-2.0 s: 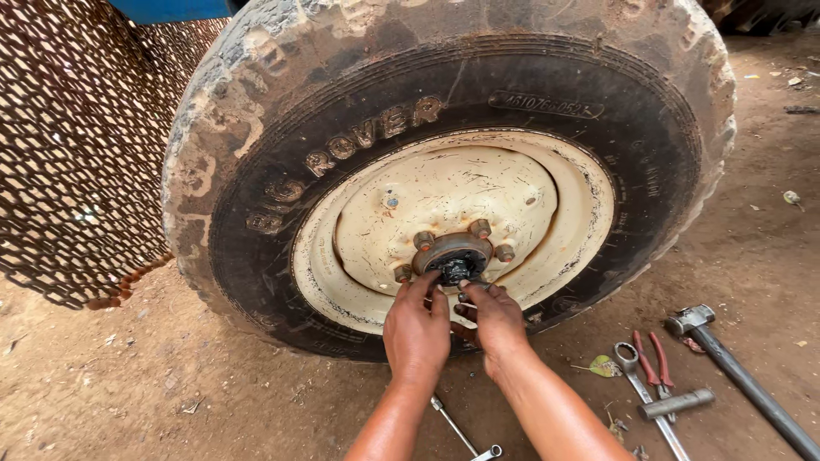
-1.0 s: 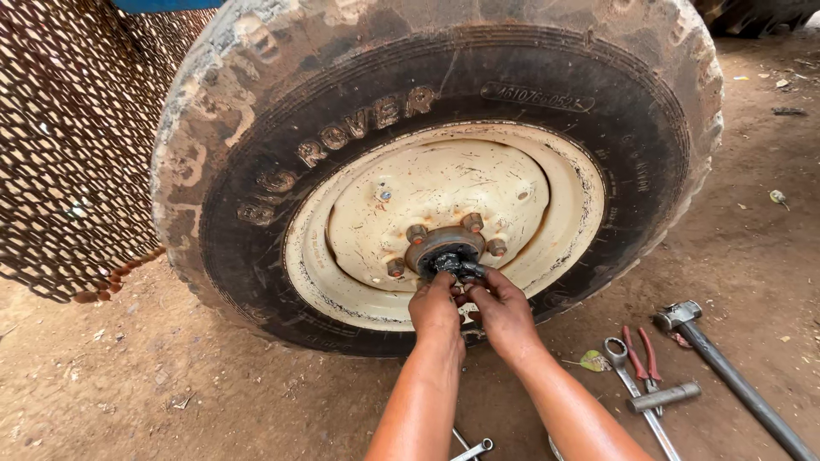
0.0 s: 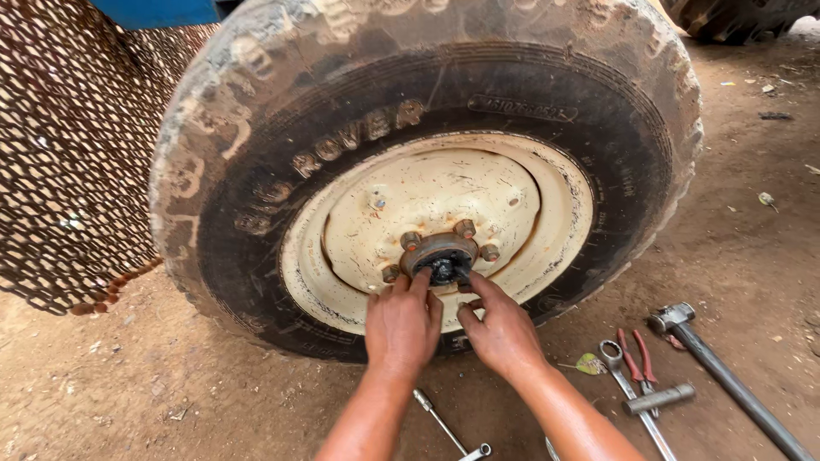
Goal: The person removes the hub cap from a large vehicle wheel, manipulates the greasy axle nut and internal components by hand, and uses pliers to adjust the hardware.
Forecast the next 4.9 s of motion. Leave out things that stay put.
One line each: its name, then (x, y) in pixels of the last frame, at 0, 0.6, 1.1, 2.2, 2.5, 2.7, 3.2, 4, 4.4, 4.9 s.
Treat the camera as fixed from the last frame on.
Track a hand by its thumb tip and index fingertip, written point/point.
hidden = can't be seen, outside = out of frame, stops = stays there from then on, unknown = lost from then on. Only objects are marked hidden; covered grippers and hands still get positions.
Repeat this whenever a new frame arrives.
left hand: (434, 297)/(422, 270) (434, 294)/(423, 273) (439, 290)/(440, 297) (426, 255)/(416, 267) (428, 258)/(416, 266) (432, 265)/(424, 273) (428, 265)/(425, 276) (428, 261)/(414, 262) (450, 256)/(441, 207) (447, 273)/(431, 214)
right hand: (462, 306)/(474, 270) (458, 286)/(454, 291) (455, 279)/(457, 282) (449, 268)/(448, 273) (450, 274)/(458, 277) (454, 276)/(458, 283) (451, 277)/(447, 282) (459, 284)/(454, 287) (453, 283)/(454, 288) (449, 280)/(448, 288)

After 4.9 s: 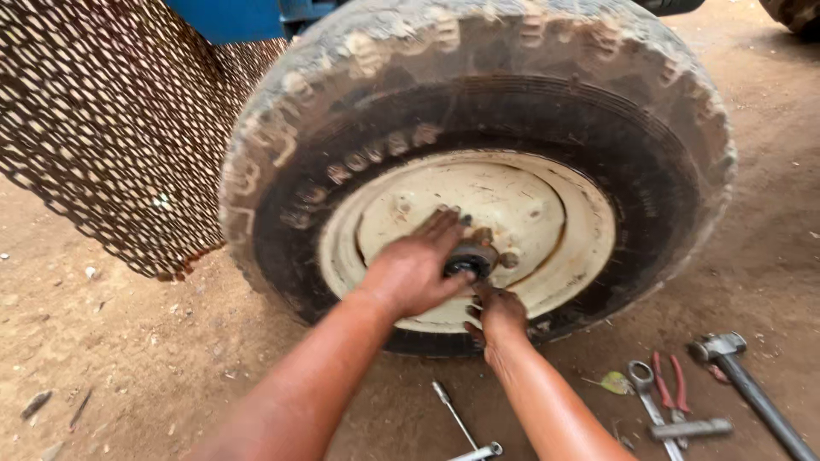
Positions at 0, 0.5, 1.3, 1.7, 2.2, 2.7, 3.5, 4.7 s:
left hand: (468, 276)/(458, 218) (474, 286)/(481, 217) (480, 257)/(512, 224) (475, 260)/(506, 229) (477, 261)/(506, 229) (483, 259)/(513, 225) stops
right hand: (476, 283)/(474, 290) (480, 280)/(475, 286) (491, 289)/(488, 290) (488, 291)/(484, 295) (477, 311)/(491, 303) (487, 304)/(507, 296) (487, 283)/(492, 295) (485, 290)/(482, 297)

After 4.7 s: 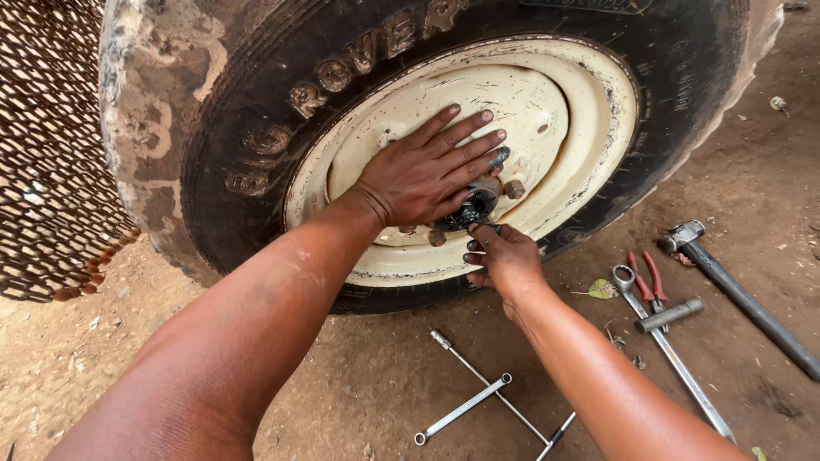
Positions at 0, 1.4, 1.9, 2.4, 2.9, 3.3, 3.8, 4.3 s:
black greasy rag: hidden hidden hidden (610, 352) (500, 250) (490, 218) (473, 231) (468, 255)
right hand: (475, 228)/(472, 236) (675, 238)/(664, 233) (769, 299)/(778, 280) (637, 337)/(631, 312) (512, 266)/(518, 243) (463, 241)/(479, 217) (471, 220)/(484, 219) (476, 245)/(484, 236)

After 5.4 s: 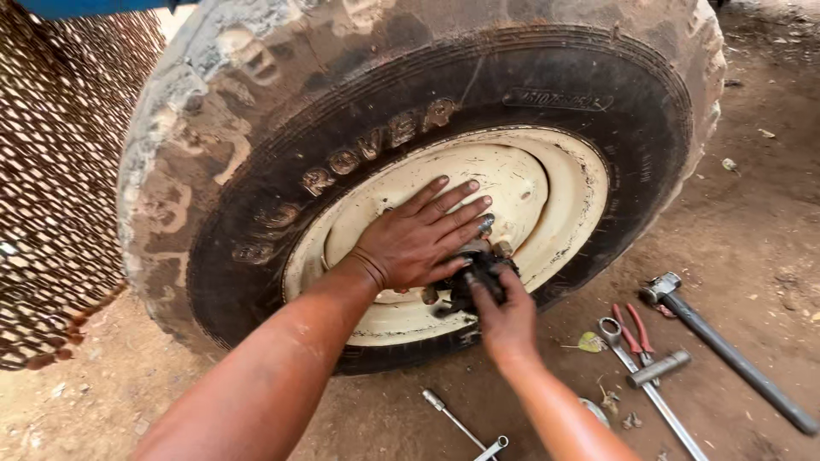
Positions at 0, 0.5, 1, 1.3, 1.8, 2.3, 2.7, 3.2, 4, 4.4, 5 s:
black greasy rag: (477, 278) (476, 257) (493, 255) (492, 253) (462, 289) (474, 277) (477, 286) (480, 300) (484, 347) (466, 336) (475, 313)
left hand: (464, 263)/(486, 216) (458, 247)/(492, 202) (473, 239)/(489, 192) (478, 239)/(490, 191) (504, 242)/(505, 191) (494, 246)/(494, 193) (500, 241)/(490, 193) (452, 293)/(463, 294) (468, 347)/(456, 343) (440, 288)/(447, 287) (431, 273)/(426, 276)
right hand: (478, 282)/(485, 267) (452, 294)/(455, 272) (447, 283)/(469, 249) (453, 282)/(475, 250) (478, 248)/(487, 265) (472, 303)/(484, 276) (473, 279)/(482, 255) (481, 307)/(477, 292) (493, 317)/(488, 315) (487, 304)/(477, 304) (483, 266)/(477, 266)

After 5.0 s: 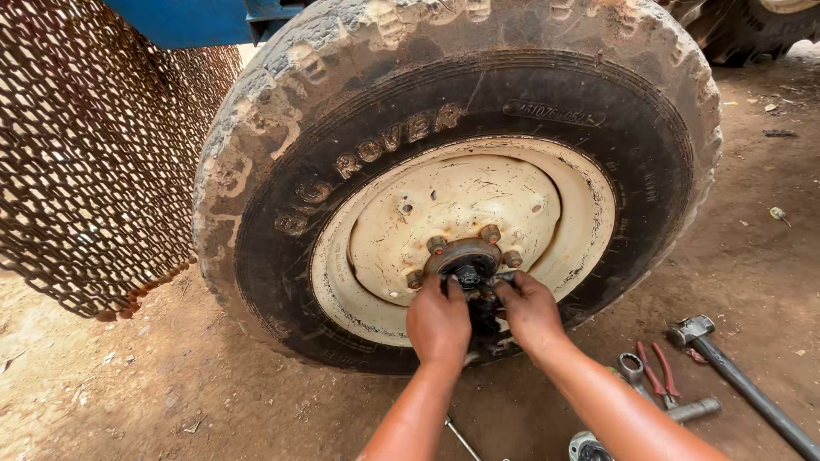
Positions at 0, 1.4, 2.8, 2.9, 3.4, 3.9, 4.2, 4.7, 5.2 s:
red-handled pliers: (666, 391) (666, 391) (666, 391) (666, 391) (664, 393) (665, 382) (680, 384) (738, 302) (531, 359)
black greasy rag: (484, 320) outside (359, 443) stops
left hand: (448, 281)/(443, 286) (420, 418)/(390, 407) (462, 288)/(452, 292) (462, 288)/(451, 290) (454, 295)/(439, 299) (464, 287)/(437, 284) (464, 291)/(446, 293) (464, 287)/(443, 287) (474, 280)/(458, 278)
right hand: (499, 282)/(493, 282) (536, 397)/(545, 374) (551, 332)/(556, 305) (606, 357)/(610, 335) (679, 410)/(668, 390) (662, 381)/(645, 362) (676, 389)/(662, 372) (730, 324)/(723, 324) (523, 350)/(517, 364)

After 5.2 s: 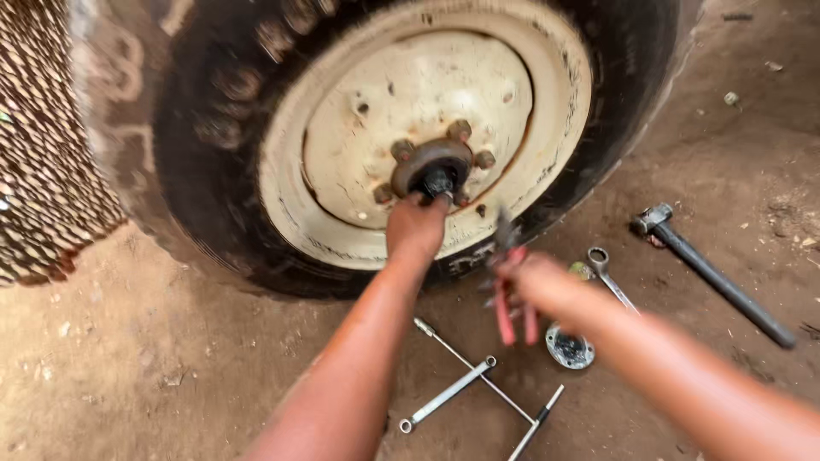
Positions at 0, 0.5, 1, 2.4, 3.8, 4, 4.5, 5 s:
red-handled pliers: (510, 262) (453, 257) (441, 255) (439, 249) (434, 250) (431, 251) (411, 312) (439, 260)
left hand: (445, 195)/(428, 197) (428, 174)/(414, 173) (461, 137)/(471, 56) (413, 223)/(413, 207) (431, 95)/outside (434, 98)/outside (440, 35)/outside (451, 23)/outside
right hand: (500, 258)/(495, 272) (442, 262)/(441, 274) (433, 261)/(430, 277) (429, 255)/(423, 271) (425, 270)/(423, 277) (419, 269)/(416, 275) (406, 326)/(407, 322) (439, 278)/(445, 271)

